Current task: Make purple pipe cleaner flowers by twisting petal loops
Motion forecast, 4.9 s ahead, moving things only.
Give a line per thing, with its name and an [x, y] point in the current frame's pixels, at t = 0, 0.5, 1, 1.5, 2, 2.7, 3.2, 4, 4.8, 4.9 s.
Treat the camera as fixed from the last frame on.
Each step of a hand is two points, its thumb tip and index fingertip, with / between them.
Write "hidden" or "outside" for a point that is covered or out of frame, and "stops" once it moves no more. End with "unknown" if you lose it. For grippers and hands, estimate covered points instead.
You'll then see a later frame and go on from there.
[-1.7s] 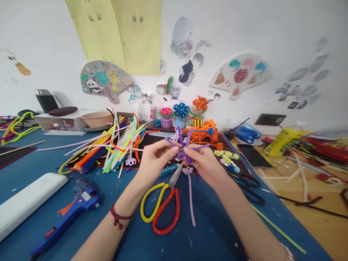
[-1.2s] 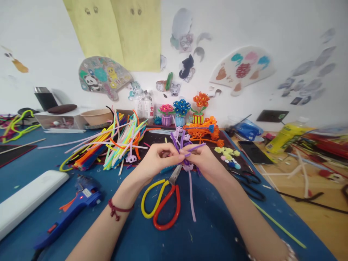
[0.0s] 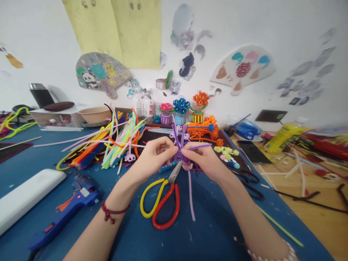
left hand: [182, 148]/[176, 155] [181, 153]/[176, 155] [183, 157]/[179, 158] [183, 152]/[177, 157] [180, 155]/[181, 157] [180, 148]/[177, 154] [180, 154]/[176, 155] [177, 146]/[174, 156] [178, 154]/[173, 154] [180, 154]/[174, 154]

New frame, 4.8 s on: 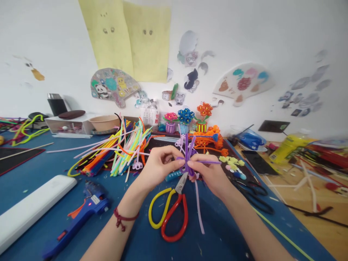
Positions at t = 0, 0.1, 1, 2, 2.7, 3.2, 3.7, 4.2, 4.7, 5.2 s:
purple pipe cleaner flower: [187, 162] [188, 163] [187, 155] [192, 161] [191, 162] [188, 166] [188, 166] [190, 165] [186, 158] [189, 158]
left hand: [190, 162]/[184, 163] [191, 163]/[185, 163] [188, 153]/[186, 155] [193, 162]/[185, 168] [190, 165]/[184, 171] [185, 169]/[182, 174] [187, 164]/[184, 171] [189, 159]/[184, 165] [188, 156]/[182, 162] [189, 156]/[186, 155]
right hand: [187, 162]/[190, 173] [188, 162]/[191, 172] [188, 159]/[185, 159] [192, 160]/[191, 165] [192, 158]/[188, 165] [188, 165]/[180, 156] [188, 165]/[186, 174] [189, 164]/[190, 174] [187, 160]/[186, 165] [190, 158]/[190, 168]

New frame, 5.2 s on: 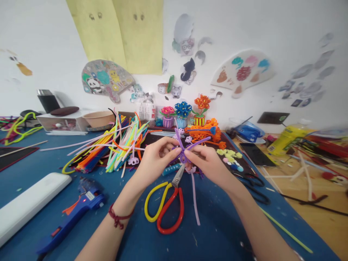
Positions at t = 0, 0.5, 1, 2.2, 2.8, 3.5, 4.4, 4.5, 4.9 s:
left hand: [183, 150]/[181, 150] [186, 153]/[181, 152] [189, 162]/[185, 161] [184, 147]/[179, 157] [182, 154]/[175, 161] [184, 148]/[177, 152] [182, 146]/[174, 160] [183, 146]/[175, 160] [188, 152]/[185, 155]
right hand: [184, 152]/[185, 162] [184, 154]/[183, 156] [188, 157]/[192, 168] [185, 150]/[186, 158] [184, 152]/[184, 161] [185, 151]/[188, 155] [184, 155]/[185, 155] [184, 154]/[186, 155] [188, 152]/[190, 157]

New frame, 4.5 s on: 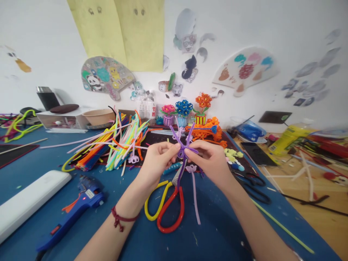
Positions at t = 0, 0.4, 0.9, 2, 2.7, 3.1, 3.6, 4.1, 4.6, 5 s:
purple pipe cleaner flower: [183, 149] [186, 150] [186, 153] [184, 151] [186, 154] [190, 155] [183, 150] [187, 152] [187, 147] [186, 148]
left hand: [184, 145]/[175, 158] [189, 151]/[186, 154] [187, 155]/[187, 157] [185, 150]/[183, 153] [189, 155]/[186, 155] [183, 160]/[193, 162] [184, 149]/[181, 155] [188, 154]/[185, 155] [184, 147]/[185, 151] [188, 148]/[186, 151]
right hand: [185, 152]/[186, 154] [188, 151]/[191, 155] [187, 152]/[189, 156] [189, 152]/[186, 157] [187, 154]/[190, 159] [189, 153]/[198, 161] [188, 153]/[184, 157] [188, 153]/[191, 159] [190, 149]/[190, 152] [189, 150]/[189, 155]

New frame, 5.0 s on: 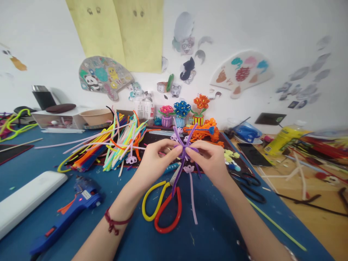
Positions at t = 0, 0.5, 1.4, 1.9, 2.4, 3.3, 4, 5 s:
left hand: [185, 149]/[183, 152] [182, 152]/[180, 157] [178, 144]/[178, 150] [179, 145]/[173, 158] [181, 147]/[175, 160] [180, 151]/[182, 146] [175, 148]/[177, 147] [179, 152]/[180, 152]
right hand: [186, 150]/[186, 156] [185, 150]/[190, 162] [176, 160]/[176, 157] [180, 154]/[178, 156] [181, 155]/[178, 153] [182, 150]/[182, 153] [180, 149]/[183, 157] [186, 142]/[184, 147]

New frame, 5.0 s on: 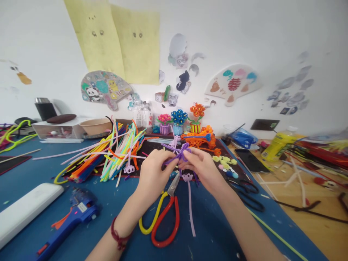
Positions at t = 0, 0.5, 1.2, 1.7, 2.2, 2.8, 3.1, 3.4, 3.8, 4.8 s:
purple pipe cleaner flower: [182, 152] [183, 152] [183, 152] [184, 154] [182, 157] [183, 160] [183, 165] [183, 167] [183, 159] [181, 161]
left hand: [176, 160]/[177, 161] [177, 156]/[176, 153] [182, 159]/[182, 159] [182, 161]/[181, 161] [178, 157]/[181, 158] [181, 158]/[176, 170] [184, 168]/[175, 178] [184, 169]/[173, 178] [182, 158]/[175, 163] [181, 164]/[181, 164]
right hand: [183, 151]/[181, 155] [184, 155]/[182, 154] [182, 159]/[183, 154] [179, 159]/[180, 161] [181, 161]/[183, 168] [184, 164]/[181, 167] [181, 171]/[184, 175] [181, 173]/[184, 176] [182, 161]/[186, 168] [181, 162]/[185, 168]

